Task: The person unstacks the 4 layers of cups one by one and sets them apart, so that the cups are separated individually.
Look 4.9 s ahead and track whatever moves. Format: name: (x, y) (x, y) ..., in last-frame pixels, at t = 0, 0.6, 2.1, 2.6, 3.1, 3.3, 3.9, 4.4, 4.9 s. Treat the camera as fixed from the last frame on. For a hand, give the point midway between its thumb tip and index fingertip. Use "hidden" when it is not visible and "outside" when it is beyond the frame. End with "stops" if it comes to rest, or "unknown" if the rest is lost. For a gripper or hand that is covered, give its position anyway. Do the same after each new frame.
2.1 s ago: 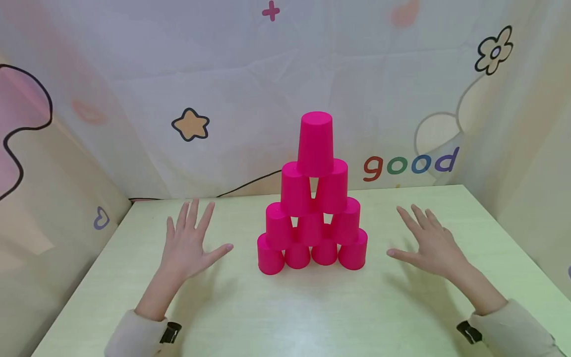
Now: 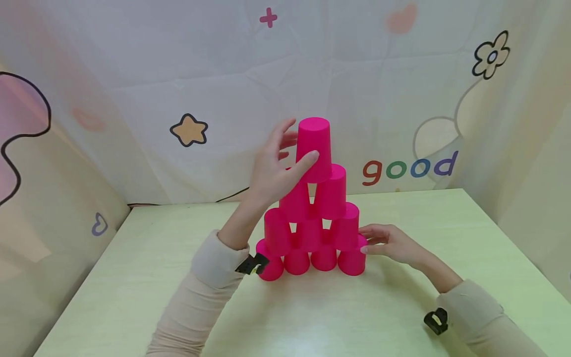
pink plastic cup: (314, 149) (314, 147) (235, 173) (214, 196) (202, 223) (200, 229) (203, 244) (206, 252) (205, 256)
left hand: (307, 139) (316, 142) (246, 167) (228, 189) (217, 213) (214, 218) (216, 233) (217, 241) (214, 230)

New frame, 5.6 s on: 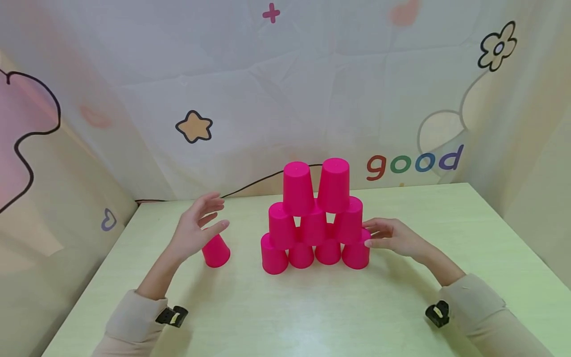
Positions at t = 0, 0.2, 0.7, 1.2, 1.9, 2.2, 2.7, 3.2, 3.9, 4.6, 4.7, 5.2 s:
pink plastic cup: (298, 188) (298, 188) (298, 188) (298, 188) (298, 188) (298, 188) (296, 187) (284, 185) (258, 181) (232, 186) (227, 185) (202, 196)
left hand: (231, 207) (239, 204) (260, 197) (280, 185) (299, 180) (302, 182) (300, 182) (288, 180) (264, 177) (240, 180) (235, 180) (212, 188)

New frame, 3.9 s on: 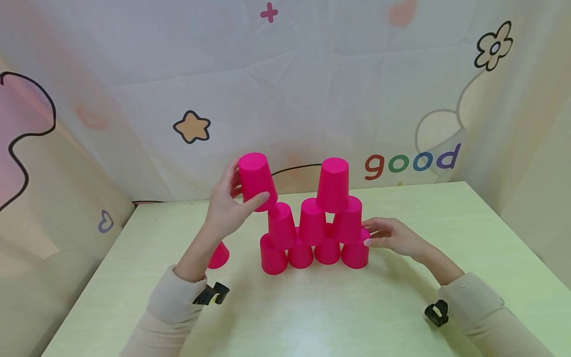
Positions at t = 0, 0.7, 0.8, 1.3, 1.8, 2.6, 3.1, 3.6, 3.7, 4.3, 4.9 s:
pink plastic cup: (257, 181) (231, 186) (226, 186) (201, 197) (184, 206) (168, 222) (172, 237) (177, 247) (179, 250) (184, 254) (185, 258)
left hand: (263, 177) (239, 180) (234, 181) (210, 189) (194, 199) (182, 214) (184, 227) (189, 237) (191, 239) (195, 245) (187, 231)

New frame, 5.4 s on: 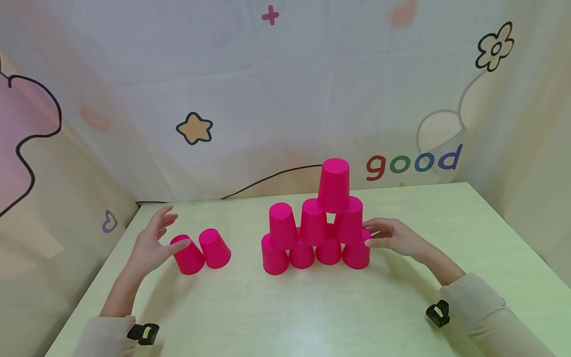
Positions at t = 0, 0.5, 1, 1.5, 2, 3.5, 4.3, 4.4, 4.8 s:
pink plastic cup: (334, 185) (334, 185) (334, 185) (334, 185) (334, 185) (333, 184) (321, 184) (318, 185) (302, 187)
left hand: (192, 220) (211, 211) (228, 202) (256, 187) (288, 179) (335, 182) (323, 183) (321, 184) (305, 185)

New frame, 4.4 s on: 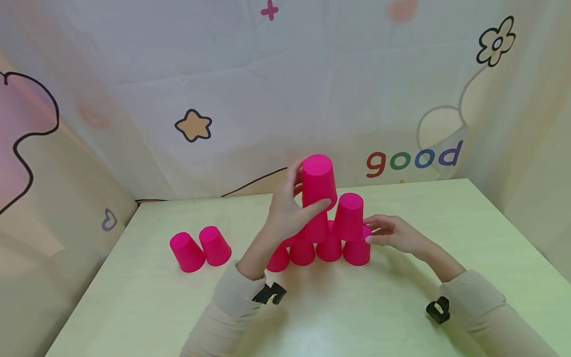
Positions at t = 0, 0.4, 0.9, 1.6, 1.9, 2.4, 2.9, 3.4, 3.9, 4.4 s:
pink plastic cup: (319, 182) (302, 184) (280, 186) (248, 192) (230, 191) (194, 190) (179, 194) (160, 203) (149, 215) (144, 231)
left hand: (321, 181) (306, 182) (284, 185) (255, 189) (237, 189) (203, 187) (187, 190) (169, 196) (159, 207) (156, 222)

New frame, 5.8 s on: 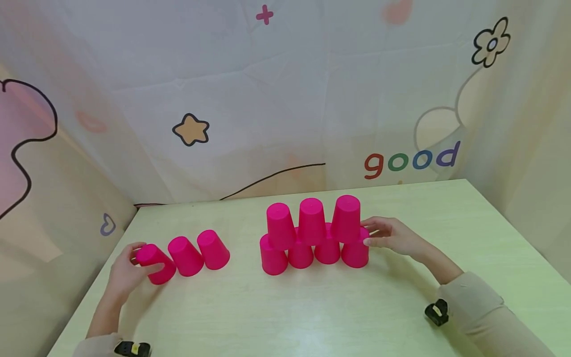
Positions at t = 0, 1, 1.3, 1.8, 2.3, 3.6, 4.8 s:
pink plastic cup: (280, 226) (280, 226) (280, 226) (280, 226) (280, 226) (281, 226) (265, 222)
left hand: (166, 247) (170, 226) (185, 220) (214, 219) (246, 224) (284, 220) (268, 219)

